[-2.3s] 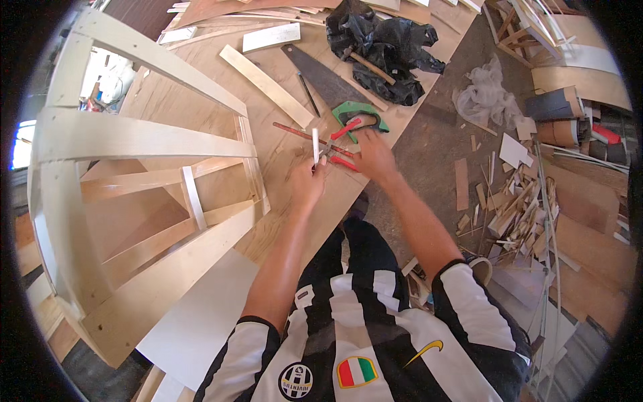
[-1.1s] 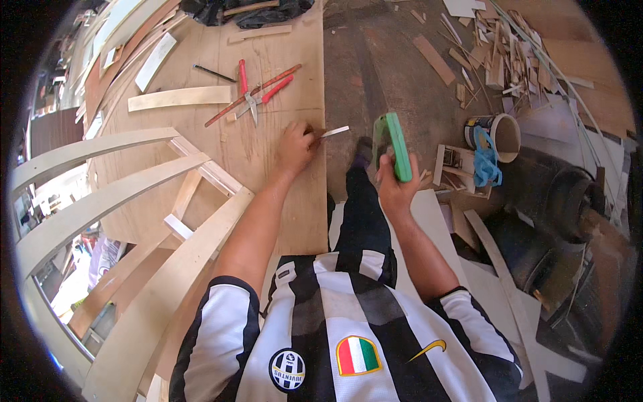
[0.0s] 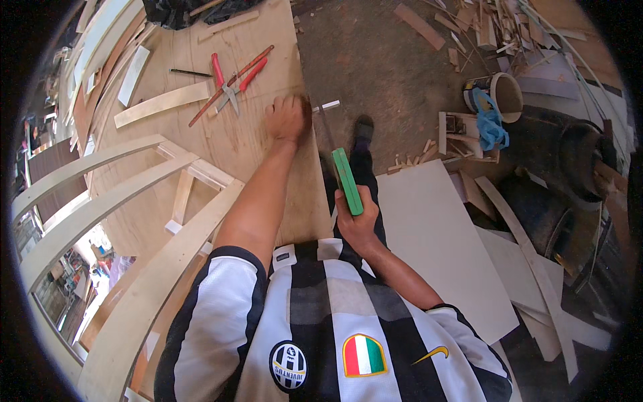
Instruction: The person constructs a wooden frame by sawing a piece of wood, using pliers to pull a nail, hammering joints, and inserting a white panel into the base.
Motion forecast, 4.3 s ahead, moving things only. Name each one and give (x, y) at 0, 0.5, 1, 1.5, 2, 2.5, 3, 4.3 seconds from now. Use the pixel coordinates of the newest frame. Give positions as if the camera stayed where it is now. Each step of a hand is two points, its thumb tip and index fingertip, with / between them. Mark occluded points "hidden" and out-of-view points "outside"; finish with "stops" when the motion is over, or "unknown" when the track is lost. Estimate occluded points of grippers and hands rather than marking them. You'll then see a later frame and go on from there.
green-handled hand saw: (337, 153) (334, 144) (330, 133) (326, 120) (325, 119) (328, 123) (335, 141) (334, 147)
left hand: (296, 106)/(294, 106) (305, 108)/(301, 105) (306, 109)/(302, 104) (307, 109)/(303, 104) (307, 109)/(303, 104) (299, 91)/(289, 86) (296, 94)/(284, 82) (298, 94)/(291, 78)
right hand: (337, 195)/(345, 192) (335, 190)/(344, 189) (333, 179)/(344, 184) (332, 166)/(345, 171) (332, 163)/(345, 166) (334, 166)/(345, 171) (336, 183)/(343, 181) (337, 188)/(343, 188)

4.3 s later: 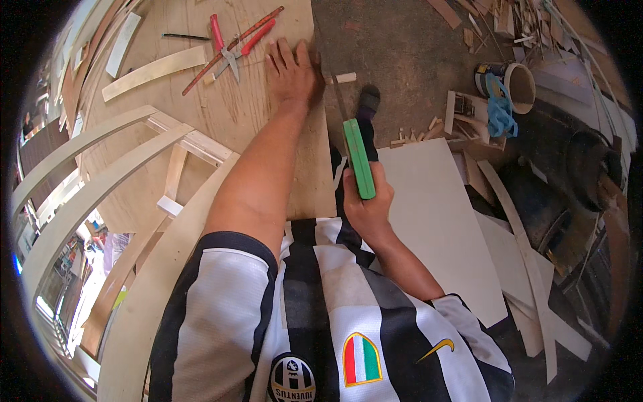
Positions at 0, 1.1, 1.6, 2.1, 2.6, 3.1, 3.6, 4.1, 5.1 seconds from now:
green-handled hand saw: (349, 124) (349, 124) (348, 118) (345, 102) (344, 93) (341, 96) (341, 95) (343, 95) (346, 101)
right hand: (348, 169)/(355, 169) (347, 168)/(357, 168) (349, 167)/(360, 167) (346, 156)/(358, 154) (346, 145)/(358, 145) (341, 146)/(355, 144) (337, 144)/(350, 141) (341, 146)/(352, 143) (343, 150)/(355, 143)

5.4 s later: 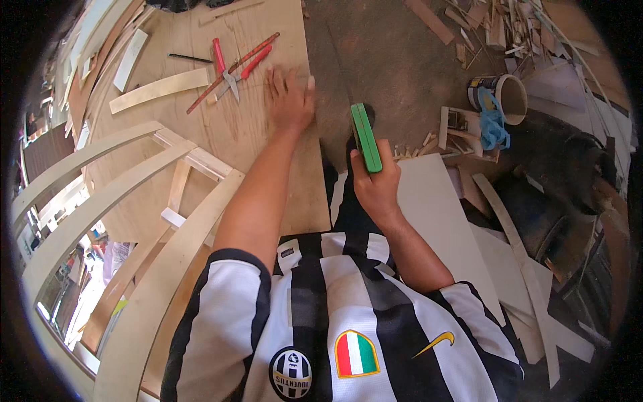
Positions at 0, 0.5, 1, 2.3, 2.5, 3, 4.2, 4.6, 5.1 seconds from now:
green-handled hand saw: (356, 108) (304, 32) (242, 21) (117, 62) (112, 65) (112, 65) hidden hidden hidden
small wooden strip with white face: (316, 107) (308, 113) (275, 107) (215, 114) (223, 122) (216, 159) (313, 234) (312, 232) (318, 240)
red-handled snips: (230, 76) (230, 76) (230, 76) (230, 76) (230, 76) (237, 78) (326, 210) (318, 204) (272, 160)
left hand: (310, 82)/(292, 67) (306, 110)/(298, 105) (268, 100)/(275, 109) (195, 122)/(206, 107) (203, 130)/(210, 118) (205, 166)/(209, 147) (317, 243)/(322, 220) (316, 242)/(321, 216) (305, 259)/(296, 225)
right hand: (355, 153)/(365, 152) (350, 106)/(353, 93) (313, 47)/(296, 41) (145, 51)/(136, 59) (194, 71)/(177, 70) (258, 73)/(234, 65) (346, 162)/(288, 193) (340, 161)/(286, 192) (301, 148)/(254, 147)

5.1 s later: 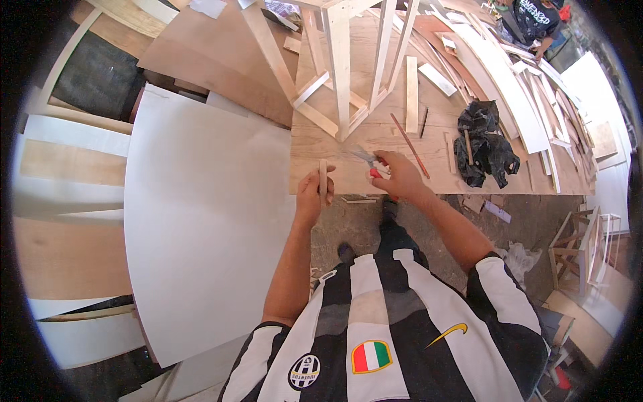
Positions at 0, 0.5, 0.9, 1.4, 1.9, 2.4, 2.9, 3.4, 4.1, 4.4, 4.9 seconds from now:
small wooden strip with white face: (323, 180) (364, 144) (406, 97) outside outside outside outside outside outside outside outside
red-handled snips: (373, 164) (420, 156) (426, 152) stops
left hand: (317, 169)/(334, 169) (364, 133)/(367, 133) (411, 100)/(403, 94) (368, 11)/outside (347, 6)/outside outside (347, 4)/outside (343, 3)/outside (334, 2)/outside (340, 3)/(332, 5) outside/(311, 12)
right hand: (374, 180)/(378, 156) (416, 163)/(421, 145) (411, 96)/(406, 87) outside outside outside (362, 5)/outside outside outside stops

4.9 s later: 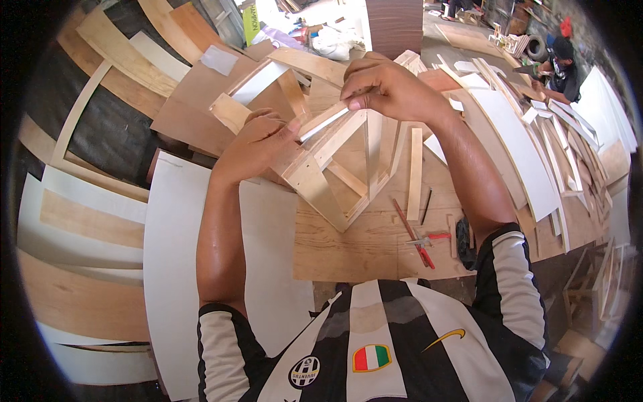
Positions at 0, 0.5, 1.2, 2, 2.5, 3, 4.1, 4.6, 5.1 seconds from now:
small wooden strip with white face: (323, 121) (325, 126) (344, 108) (344, 107) (415, 153) (406, 187) (392, 263) (403, 293) (465, 322)
red-handled snips: (423, 242) (423, 242) (423, 242) (423, 242) (423, 242) (421, 244) (430, 264) (445, 315) (495, 344)
left hand: (305, 129)/(286, 145) (304, 126)/(304, 136) (334, 133)/(326, 115) (336, 125)/(329, 108) (419, 167)/(415, 158) (399, 186)/(402, 183) (393, 260)/(395, 257) (408, 301)/(411, 296) (469, 332)/(475, 324)
right hand: (352, 107)/(344, 98) (352, 105)/(343, 97) (355, 109)/(347, 89) (357, 110)/(353, 91) (411, 157)/(414, 144) (420, 263)/(428, 236) (409, 267)/(414, 260) (441, 318)/(461, 301) (489, 346)/(508, 332)

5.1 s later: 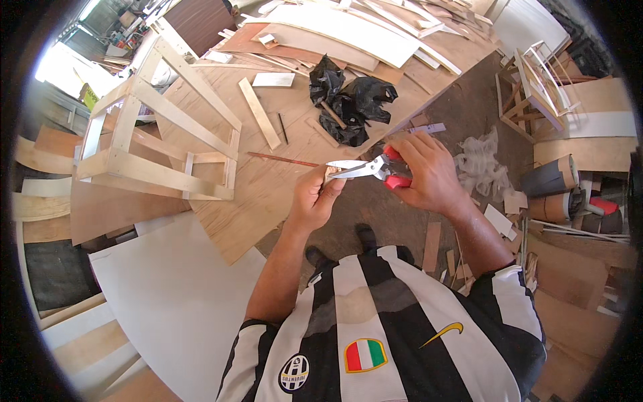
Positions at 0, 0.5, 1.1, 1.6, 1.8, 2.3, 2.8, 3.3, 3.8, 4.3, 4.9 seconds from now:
small wooden strip with white face: (331, 174) (353, 167) (345, 163) (339, 165) (338, 165) (338, 157) (334, 158) (328, 164) (324, 163) (318, 164) (318, 166)
red-handled snips: (378, 167) (406, 158) (407, 140) (384, 158) (381, 156) (384, 145) (379, 160) (376, 162) (376, 161) (367, 170) (361, 174)
left hand: (342, 179)/(350, 170) (363, 171)/(369, 173) (355, 166)/(359, 170) (354, 169)/(358, 163) (353, 169)/(356, 163) (348, 162)/(346, 157) (344, 162)/(339, 151) (337, 167)/(331, 153) (335, 165)/(322, 154) (329, 166)/(316, 153) (329, 168)/(317, 157)
right hand: (395, 181)/(393, 149) (418, 173)/(417, 142) (407, 167)/(411, 137) (400, 176)/(400, 144) (397, 174)/(399, 145) (394, 170)/(398, 143) (393, 178)/(398, 149) (394, 176)/(397, 150) (385, 180)/(393, 152) (376, 191)/(384, 165) (374, 197)/(380, 168)

